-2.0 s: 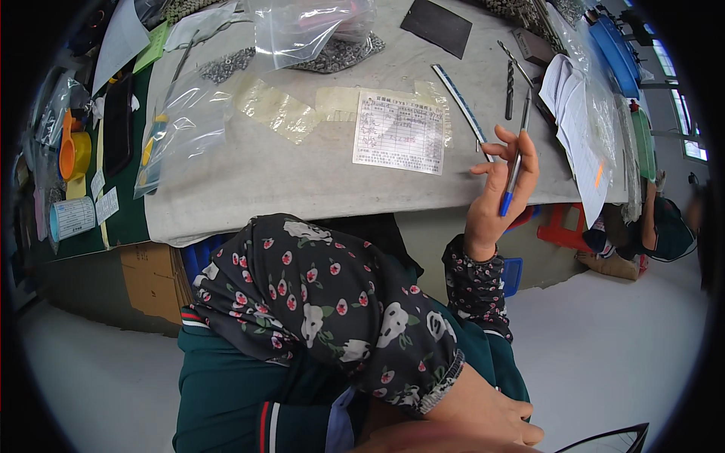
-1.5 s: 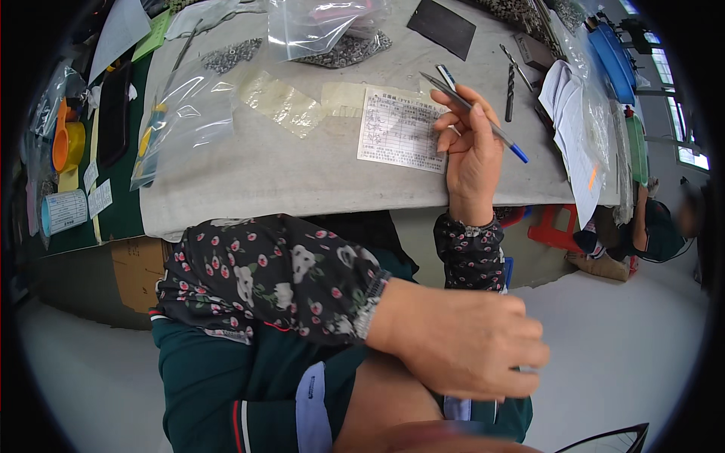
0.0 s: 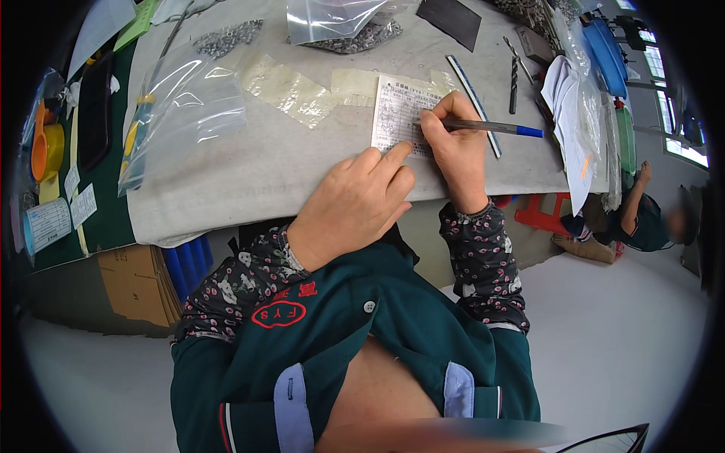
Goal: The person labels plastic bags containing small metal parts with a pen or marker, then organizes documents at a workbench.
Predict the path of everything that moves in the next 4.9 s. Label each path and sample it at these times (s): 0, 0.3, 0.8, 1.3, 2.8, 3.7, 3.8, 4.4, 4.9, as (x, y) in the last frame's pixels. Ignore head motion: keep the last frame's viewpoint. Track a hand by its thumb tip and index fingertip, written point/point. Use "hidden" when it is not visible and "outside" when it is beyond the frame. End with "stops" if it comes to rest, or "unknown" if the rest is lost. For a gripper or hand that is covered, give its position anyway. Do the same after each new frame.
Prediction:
ballpoint pen with blue cap: (481, 126) (481, 129) (484, 126) (488, 127) (510, 124) outside outside outside outside
printed paper label slip: (408, 118) (405, 121) (404, 117) (408, 116) (419, 39) outside outside outside outside
zip bag of metal parts with pink slip: (342, 24) (342, 24) (342, 24) (342, 24) outside outside outside stops
left hand: (399, 209)/(402, 177) (397, 212)/(399, 179) (394, 208)/(397, 175) (397, 207)/(402, 174) outside outside outside outside outside
right hand: (423, 114)/(435, 123) (426, 114)/(435, 123) (429, 111)/(438, 121) (435, 112)/(444, 123) (476, 76)/(493, 70) outside outside outside outside

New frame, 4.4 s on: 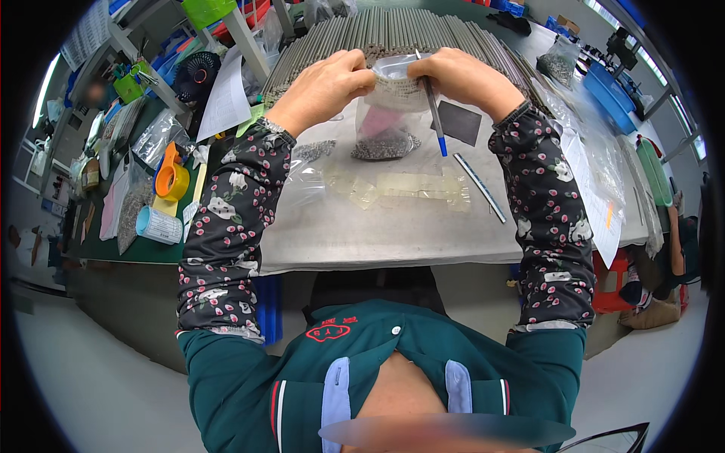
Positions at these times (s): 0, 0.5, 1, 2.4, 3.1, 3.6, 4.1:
ballpoint pen with blue cap: (433, 104) (413, 110) (454, 86) (467, 127) (477, 126) (440, 129) (618, 144)
printed paper label slip: (397, 93) (387, 104) (387, 103) (406, 135) (416, 131) (410, 123) (556, 117)
zip bag of metal parts with pink slip: (387, 117) (384, 115) (385, 108) (401, 137) (411, 127) (396, 117) (523, 117)
left hand: (364, 93)/(364, 90) (361, 100)/(362, 95) (345, 101)/(344, 94) (410, 115)/(414, 105) (394, 104)/(405, 89) (372, 96)/(365, 88) (515, 64)/(503, 36)
right hand: (429, 79)/(413, 74) (414, 86)/(406, 87) (427, 76)/(444, 85) (440, 108)/(451, 106) (459, 103)/(472, 101) (434, 101)/(448, 97) (598, 82)/(610, 83)

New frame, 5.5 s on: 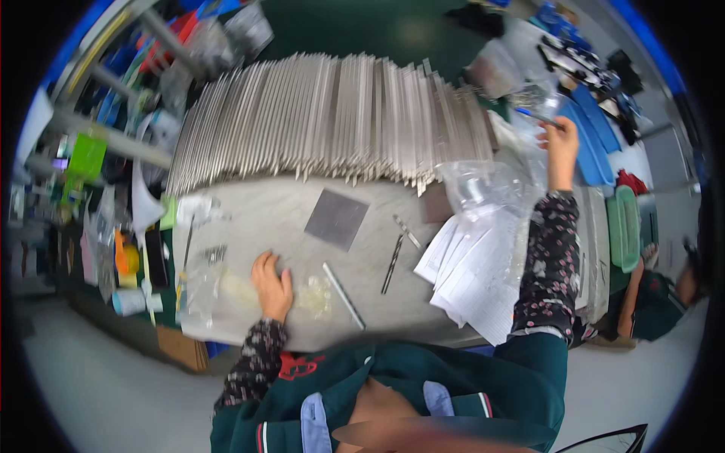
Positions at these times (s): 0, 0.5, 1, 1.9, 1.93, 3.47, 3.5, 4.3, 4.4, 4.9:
ballpoint pen with blue cap: (542, 118) (487, 229) (362, 293) (332, 249) (338, 239) (392, 284) (393, 285) (342, 296) (335, 299) (319, 275)
clear zip bag with a few metal parts: (204, 283) (204, 283) (204, 283) (255, 236) (254, 229) (304, 270) (304, 271) (302, 272) (301, 279) (278, 262)
left hand: (285, 272)/(275, 257) (313, 254)/(298, 237) (230, 307)/(216, 295) (276, 281)/(239, 228) (284, 276)/(244, 222) (286, 297)/(289, 287) (289, 297)/(291, 287) (273, 289)/(273, 286) (269, 288)/(268, 283) (243, 270)/(238, 251)
right hand: (548, 121)/(552, 116) (478, 210)/(484, 205) (322, 282)/(333, 269) (265, 191)/(264, 210) (275, 178)/(268, 198) (353, 262)/(361, 271) (353, 263)/(361, 272) (325, 271)/(330, 271) (320, 274)/(326, 274) (301, 254)/(304, 241)

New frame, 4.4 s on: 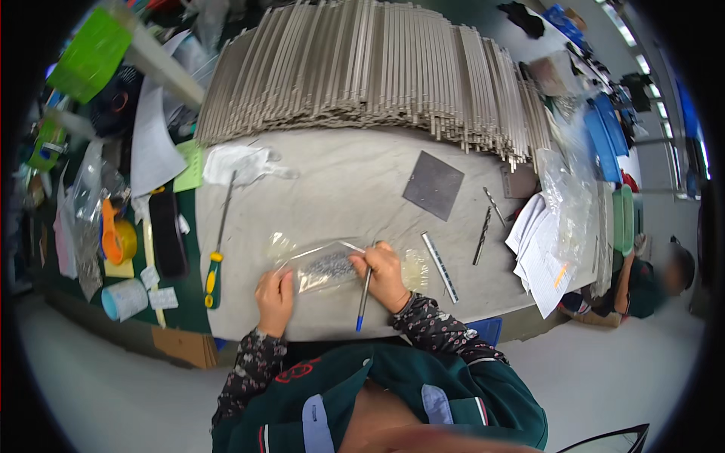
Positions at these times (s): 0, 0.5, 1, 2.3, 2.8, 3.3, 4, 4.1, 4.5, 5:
ballpoint pen with blue cap: (366, 288) (349, 259) (368, 213) (403, 217) (387, 247) (369, 285) (373, 292) (376, 290) (395, 287) (428, 281)
clear zip bag with a few metal parts: (323, 266) (305, 250) (308, 226) (323, 238) (317, 268) (320, 288) (321, 300) (322, 300) (334, 297) (348, 291)
left hand: (285, 276)/(283, 270) (260, 257)/(252, 233) (269, 227)/(260, 196) (277, 210)/(273, 184) (308, 221)/(304, 215) (329, 254)/(318, 249) (328, 269)/(316, 268) (326, 269)/(314, 269) (328, 270)/(315, 269) (331, 276)/(316, 274)
right hand: (350, 260)/(356, 261) (334, 239)/(336, 225) (342, 206)/(338, 190) (370, 206)/(363, 189) (357, 225)/(360, 198) (337, 253)/(334, 248) (341, 259)/(335, 257) (347, 256)/(339, 254) (365, 245)/(358, 241) (400, 235)/(397, 230)

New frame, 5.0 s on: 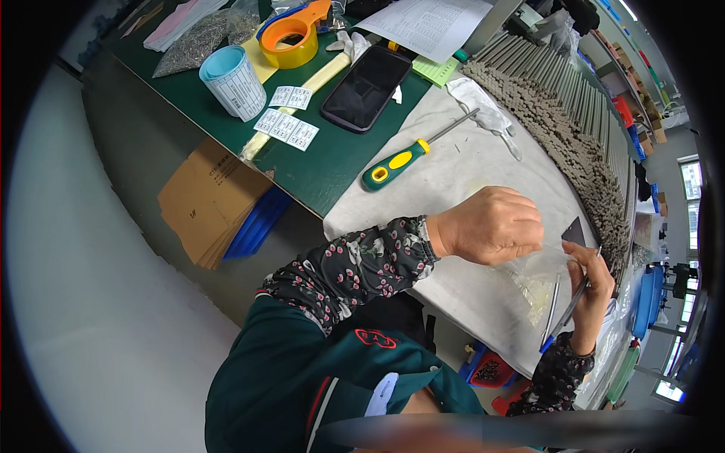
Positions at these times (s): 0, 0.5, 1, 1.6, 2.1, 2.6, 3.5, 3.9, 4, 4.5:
ballpoint pen with blue cap: (570, 307) (578, 307) (570, 305) (542, 299) (562, 319) (585, 256) (526, 259) stops
clear zip bag with a few metal parts: (536, 274) (539, 273) (539, 273) (513, 276) (528, 263) (511, 222) (483, 209) (482, 211) stops
left hand: (535, 252)/(525, 242) (537, 256)/(527, 243) (537, 250)/(526, 239) (533, 260)/(520, 249) (535, 217)/(525, 219) (538, 142)/(522, 143) (466, 269)/(501, 224) (481, 268)/(509, 221) (473, 270)/(499, 227) (487, 397)/(541, 414)
right hand: (570, 261)/(573, 256) (579, 260)/(581, 262) (576, 266)/(580, 269) (536, 257)/(543, 249) (579, 280)/(584, 279) (602, 219)/(602, 212) (540, 269)/(550, 241) (523, 310)/(527, 305) stops

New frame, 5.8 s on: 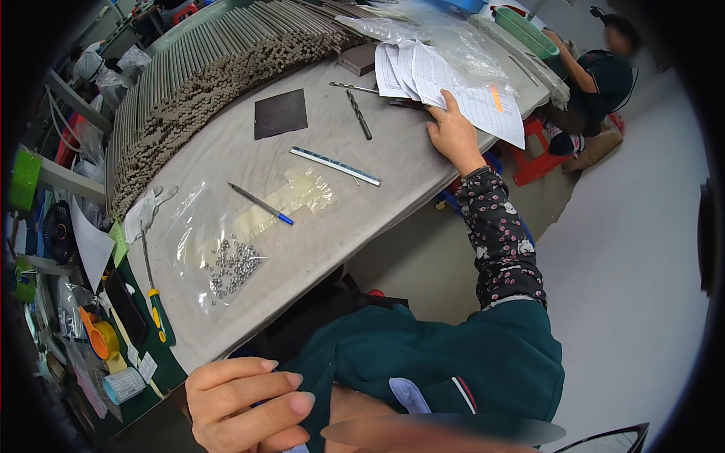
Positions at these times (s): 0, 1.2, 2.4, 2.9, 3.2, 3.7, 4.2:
stack of white documents with orange mark: (453, 88) (453, 82) (432, 85) stops
left hand: (325, 441)/(289, 401) (235, 329)/(191, 301) (202, 328)/(161, 302) (111, 319)/(73, 292) (90, 292)/(63, 260) (57, 258)/(42, 232) (31, 229)/(22, 212)
right hand: (431, 126)/(429, 112) (431, 105)/(427, 96) (364, 156)/(357, 147) (347, 185)/(347, 183) (347, 187)/(346, 186) stops

